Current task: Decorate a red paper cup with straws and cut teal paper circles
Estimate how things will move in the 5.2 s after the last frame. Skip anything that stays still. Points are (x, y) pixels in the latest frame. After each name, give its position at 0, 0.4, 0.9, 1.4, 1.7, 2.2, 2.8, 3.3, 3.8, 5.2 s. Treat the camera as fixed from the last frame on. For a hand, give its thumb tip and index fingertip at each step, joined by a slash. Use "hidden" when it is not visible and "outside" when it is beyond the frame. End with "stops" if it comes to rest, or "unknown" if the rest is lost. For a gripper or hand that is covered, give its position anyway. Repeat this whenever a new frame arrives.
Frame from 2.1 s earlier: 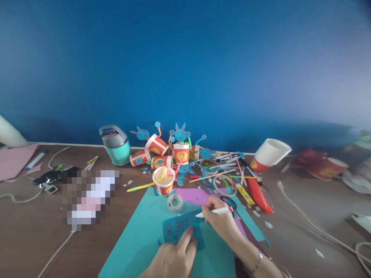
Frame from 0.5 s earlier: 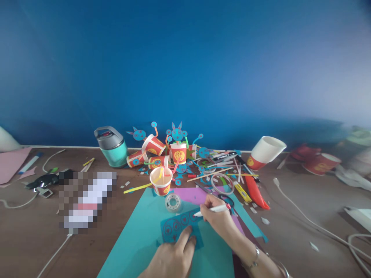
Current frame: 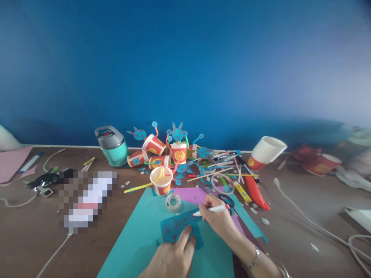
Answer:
white marker with red ends: (210, 210) (211, 210) (211, 210) (216, 208) (217, 207) (219, 201) (214, 228) (210, 234) (210, 235) (207, 228)
left hand: (184, 253)/(193, 238) (184, 253)/(194, 238) (184, 253)/(194, 238) (183, 252)/(193, 237) (183, 249)/(191, 236) (187, 255)/(195, 248) (174, 234)/(179, 235) (177, 240)/(182, 235) (176, 236)/(182, 236) (175, 234)/(182, 229)
right hand: (200, 206)/(207, 213) (200, 206)/(207, 212) (202, 206)/(208, 212) (205, 203)/(211, 210) (205, 196)/(212, 208) (206, 194)/(211, 201) (198, 222)/(207, 229) (196, 232)/(206, 237) (195, 233)/(205, 239) (191, 225)/(201, 230)

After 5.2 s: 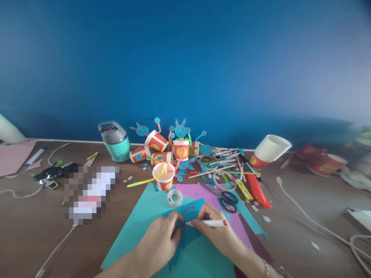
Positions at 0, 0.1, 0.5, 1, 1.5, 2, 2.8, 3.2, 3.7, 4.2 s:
white marker with red ends: (208, 223) (208, 223) (208, 224) (211, 225) (211, 227) (215, 227) (213, 225) (212, 222) stops
right hand: (192, 220)/(202, 225) (192, 219)/(202, 224) (194, 219)/(203, 224) (198, 220)/(206, 226) (200, 224)/(208, 229) (204, 222)/(211, 228) (201, 221)/(209, 226) (198, 216)/(206, 224) (198, 212)/(206, 221) (199, 213)/(207, 220)

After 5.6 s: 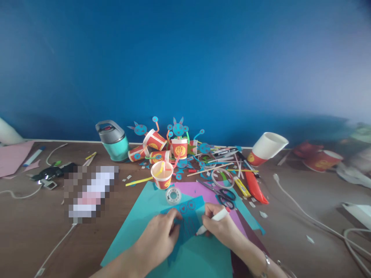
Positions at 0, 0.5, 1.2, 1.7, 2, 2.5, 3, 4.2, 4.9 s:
right hand: (204, 217)/(209, 222) (197, 222)/(207, 228) (198, 222)/(206, 226) (196, 222)/(204, 228) (194, 220)/(203, 226) (193, 218)/(202, 223) (198, 220)/(206, 224) (202, 218)/(209, 223) (201, 213)/(208, 219)

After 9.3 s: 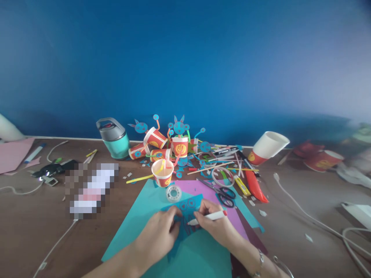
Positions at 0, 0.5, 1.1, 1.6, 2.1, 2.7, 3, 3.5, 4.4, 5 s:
white marker with red ends: (207, 218) (207, 222) (207, 222) (207, 222) (207, 221) (207, 222) (207, 222) (211, 220) (212, 219) (221, 204)
left hand: (175, 223)/(181, 218) (175, 224)/(181, 219) (175, 224)/(182, 219) (175, 224)/(182, 219) (175, 223)/(182, 219) (175, 223)/(182, 219) (176, 224)/(182, 219) (175, 223)/(182, 219) (175, 223)/(182, 219) (169, 201)/(170, 202)
right hand: (195, 213)/(203, 219) (196, 218)/(205, 223) (196, 218)/(204, 223) (197, 218)/(205, 222) (197, 217)/(204, 222) (196, 219)/(205, 223) (197, 217)/(206, 222) (202, 216)/(210, 220) (202, 216)/(211, 219) (209, 197)/(216, 205)

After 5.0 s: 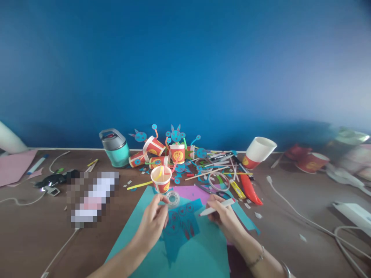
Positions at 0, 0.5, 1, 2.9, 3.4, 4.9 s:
white marker with red ends: (217, 207) (215, 206) (210, 200) (200, 194) (202, 204) (194, 187)
left hand: (168, 206)/(169, 207) (167, 203)/(171, 202) (168, 202)/(170, 201) (179, 189)/(183, 201) (182, 191)/(183, 210) (180, 223)/(180, 207)
right hand: (206, 201)/(213, 209) (204, 199)/(212, 206) (211, 194)/(203, 196) (209, 186)/(197, 196) (202, 195)/(193, 207) (217, 193)/(210, 183)

